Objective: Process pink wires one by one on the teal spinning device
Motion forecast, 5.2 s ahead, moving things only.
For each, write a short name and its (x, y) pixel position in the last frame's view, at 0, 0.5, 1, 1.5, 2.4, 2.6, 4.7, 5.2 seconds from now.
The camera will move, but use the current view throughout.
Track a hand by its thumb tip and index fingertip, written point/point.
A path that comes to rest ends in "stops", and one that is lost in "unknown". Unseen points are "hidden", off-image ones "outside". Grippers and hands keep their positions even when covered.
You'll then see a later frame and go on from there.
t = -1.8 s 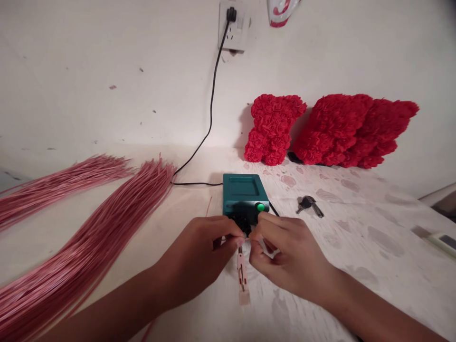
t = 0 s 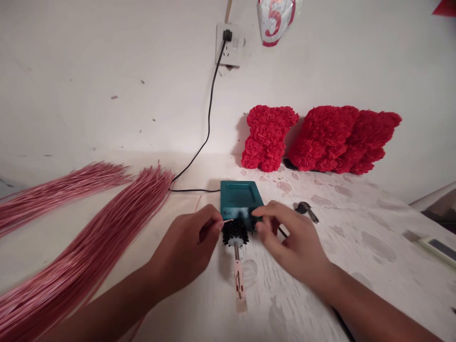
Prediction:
single pink wire: (215, 226) (157, 289) (164, 276) (160, 281) (167, 277) (169, 278) (138, 337) outside
left hand: (217, 223)/(216, 235) (210, 219)/(209, 228) (214, 224)/(207, 234) (213, 232)/(209, 239) (220, 223)/(214, 234) (222, 224)/(216, 235) (222, 229)/(219, 237) (222, 230)/(219, 239)
right hand: (261, 224)/(254, 220) (263, 212)/(256, 199) (259, 211)/(253, 198) stops

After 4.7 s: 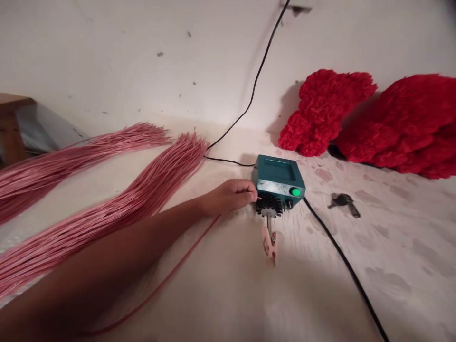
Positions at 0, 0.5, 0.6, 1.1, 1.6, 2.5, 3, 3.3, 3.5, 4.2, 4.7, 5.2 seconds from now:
single pink wire: (187, 255) (184, 260) (182, 261) (195, 246) (201, 241) (209, 230) (212, 225) stops

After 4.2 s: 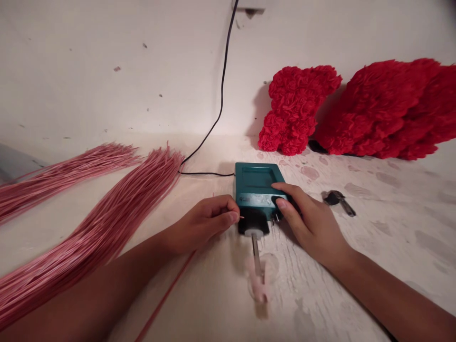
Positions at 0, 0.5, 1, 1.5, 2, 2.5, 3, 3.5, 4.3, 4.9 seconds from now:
single pink wire: (181, 272) (182, 271) (182, 271) (182, 271) (163, 304) outside outside outside outside hidden
left hand: (241, 214)/(235, 225) (242, 213)/(234, 225) (242, 213)/(234, 225) (243, 214)/(235, 225) (242, 216)/(230, 223) outside outside outside outside unknown
right hand: (281, 200)/(274, 188) (280, 200)/(274, 188) (280, 201)/(274, 188) (282, 200)/(273, 187) (303, 192)/(287, 183) unknown

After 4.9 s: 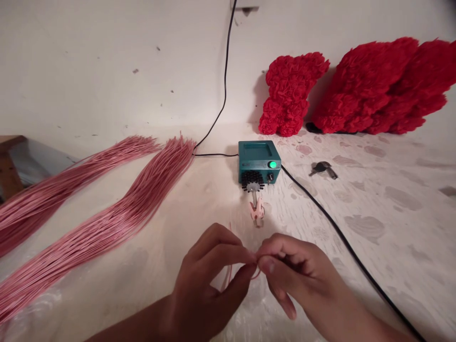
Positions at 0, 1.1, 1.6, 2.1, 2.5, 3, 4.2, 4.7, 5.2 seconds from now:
single pink wire: (229, 275) (237, 275) (248, 279) (250, 289) (249, 288) (244, 307) (232, 290) (239, 291) (242, 281)
left hand: (247, 259)/(257, 262) (257, 269)/(246, 276) (257, 277)/(252, 286) (254, 289)/(262, 305) (257, 272)/(252, 299) (269, 325)/(240, 329) (254, 305)/(231, 313) (247, 303)/(234, 310) (249, 288)/(246, 304)
right hand: (256, 255)/(258, 278) (274, 265)/(261, 255) (276, 275)/(274, 287) (265, 280)/(271, 303) (259, 288)/(261, 315) (261, 315)/(271, 336) (253, 297)/(258, 312) (254, 298)/(263, 306) (255, 284)/(268, 297)

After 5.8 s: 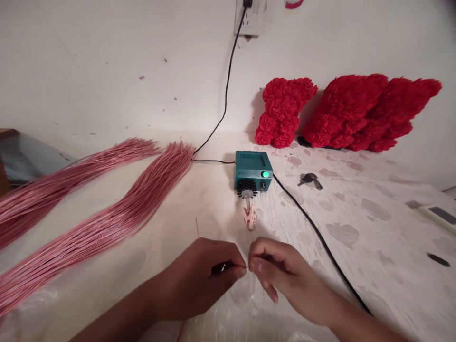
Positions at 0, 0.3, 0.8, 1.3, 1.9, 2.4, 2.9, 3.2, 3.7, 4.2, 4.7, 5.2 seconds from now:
single pink wire: (235, 270) (233, 265) (226, 265) (226, 262) (225, 248) (216, 238) (219, 239) (219, 236) (222, 231) stops
pale pink spindle clip: (250, 217) (250, 217) (250, 217) (249, 218) (247, 210) (233, 207) stops
left hand: (239, 267)/(236, 282) (238, 265)/(232, 281) (233, 262)/(229, 279) (232, 260)/(230, 275) (229, 241)/(227, 256) (219, 230)/(218, 245) (221, 233)/(221, 245) (222, 230)/(223, 240) (224, 227)/(226, 236) stops
right hand: (249, 257)/(257, 274) (243, 260)/(244, 271) (263, 221)/(271, 238) (246, 200)/(249, 221) (242, 199)/(255, 220) (230, 193)/(241, 217) (230, 197)/(242, 216) (230, 198)/(243, 213) (233, 196)/(243, 214) (229, 194)/(242, 215) stops

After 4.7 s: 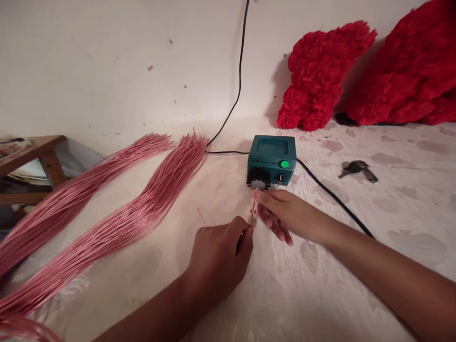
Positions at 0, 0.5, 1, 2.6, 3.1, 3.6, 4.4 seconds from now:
single pink wire: (242, 234) (243, 234) (242, 230) (206, 278) (216, 328) outside outside
right hand: (248, 193)/(261, 217) (250, 190)/(265, 220) (280, 165)/(282, 170) (224, 255)/(217, 274) (207, 288)/(218, 314) (203, 318)/(235, 334) (212, 339)/outside

